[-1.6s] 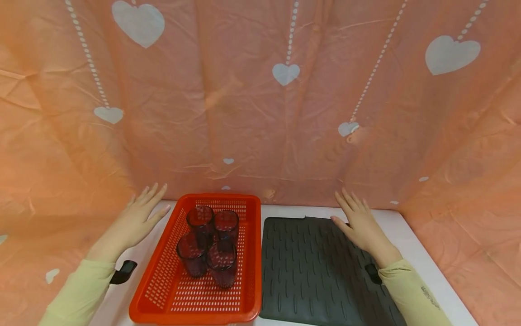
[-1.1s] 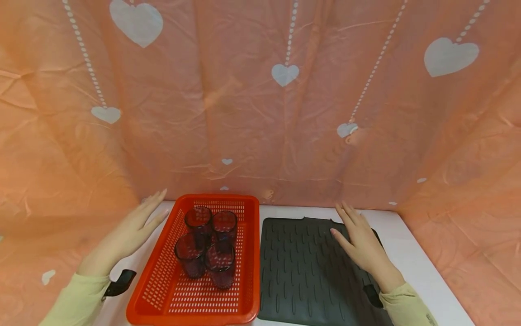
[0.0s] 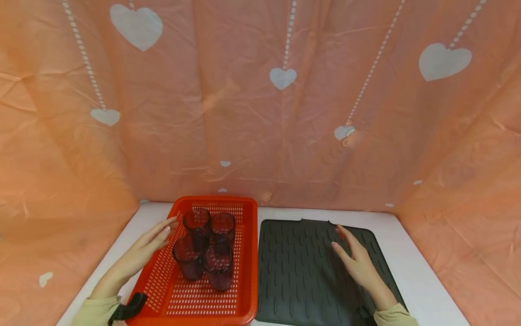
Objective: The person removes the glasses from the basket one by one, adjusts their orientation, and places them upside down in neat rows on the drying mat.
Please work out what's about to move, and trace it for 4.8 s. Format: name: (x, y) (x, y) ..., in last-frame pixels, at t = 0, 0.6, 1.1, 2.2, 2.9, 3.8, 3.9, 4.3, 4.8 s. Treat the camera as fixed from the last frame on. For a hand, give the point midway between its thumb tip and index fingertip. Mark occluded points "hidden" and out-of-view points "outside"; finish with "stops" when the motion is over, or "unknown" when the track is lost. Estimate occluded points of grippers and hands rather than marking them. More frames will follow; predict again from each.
dark purple drinking glass: (188, 257) (188, 257) (188, 257) (189, 255) (189, 254) (175, 242) (174, 242) (169, 238) (176, 229)
left hand: (170, 225) (177, 229) (187, 243) (193, 248) (192, 247) (175, 235) (173, 234) (163, 230) (166, 221)
right hand: (332, 235) (333, 241) (333, 240) (328, 237) (326, 238) (321, 237) (321, 237) (322, 234) (319, 231)

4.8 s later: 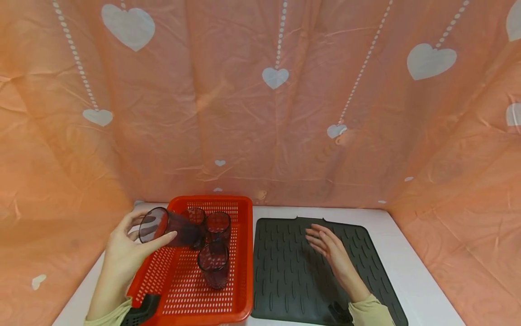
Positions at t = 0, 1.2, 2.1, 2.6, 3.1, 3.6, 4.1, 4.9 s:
dark purple drinking glass: (171, 229) (231, 221) (264, 220) (265, 215) (268, 211) (273, 215) (277, 219) (297, 222)
left hand: (161, 221) (210, 218) (240, 214) (242, 210) (247, 206) (250, 208) (255, 214) (251, 218)
right hand: (313, 227) (302, 218) (290, 213) (288, 212) (287, 210) (283, 214) (288, 217) (309, 215)

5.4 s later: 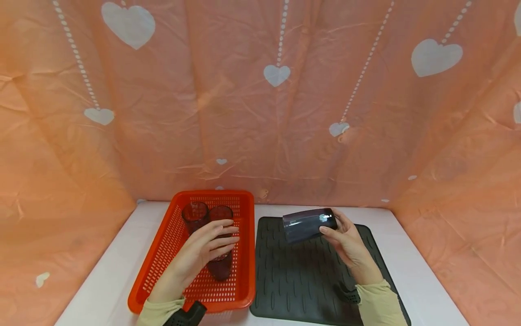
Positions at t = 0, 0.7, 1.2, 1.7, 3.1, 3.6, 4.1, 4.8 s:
dark purple drinking glass: (309, 225) (329, 229) (345, 237) (355, 241) (378, 250) stops
left hand: (223, 224) (196, 222) (197, 229) (202, 232) (211, 243) stops
right hand: (322, 219) (341, 222) (356, 231) (365, 234) (386, 239) (385, 240) (382, 239) (379, 240)

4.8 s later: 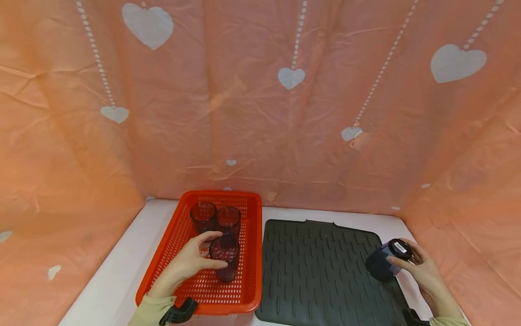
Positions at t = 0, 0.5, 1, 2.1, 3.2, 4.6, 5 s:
dark purple drinking glass: (225, 257) (225, 258) (225, 257) (221, 256) (217, 254) (231, 232) (242, 229)
left hand: (221, 247) (224, 248) (228, 250) (224, 250) (219, 244) (214, 223) (222, 220)

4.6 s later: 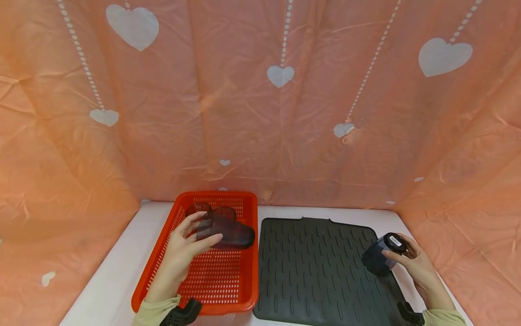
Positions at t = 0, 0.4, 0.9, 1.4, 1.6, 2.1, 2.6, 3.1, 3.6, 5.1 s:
dark purple drinking glass: (225, 232) (237, 229) (247, 228) (258, 228) (263, 228) (272, 230) (279, 232) (276, 232) (277, 231) (295, 232)
left hand: (209, 224) (217, 221) (226, 221) (237, 222) (240, 222) (249, 224) (254, 226) (251, 225) (252, 224) (271, 225)
right hand: (386, 242) (386, 242) (386, 242) (385, 242) (385, 242) (386, 242) (387, 244) (385, 237) (386, 219) (336, 218)

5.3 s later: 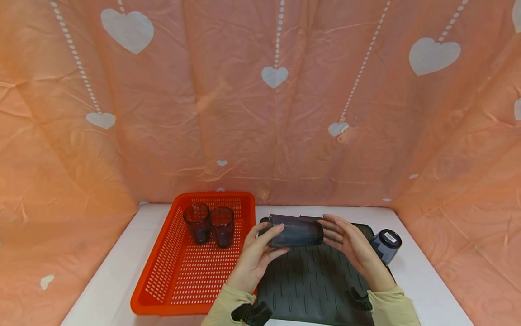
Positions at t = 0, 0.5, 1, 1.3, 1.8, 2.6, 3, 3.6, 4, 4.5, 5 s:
dark purple drinking glass: (296, 231) (297, 233) (297, 233) (298, 233) (298, 232) (302, 232) (304, 232) (307, 231) (312, 230) (326, 231) (334, 235)
left hand: (271, 224) (274, 225) (275, 225) (275, 225) (276, 225) (278, 228) (279, 231) (282, 233) (282, 233) (266, 233) (235, 229)
right hand: (327, 217) (316, 222) (309, 229) (308, 231) (308, 231) (313, 227) (314, 225) (317, 224) (324, 222) (338, 223) (346, 225)

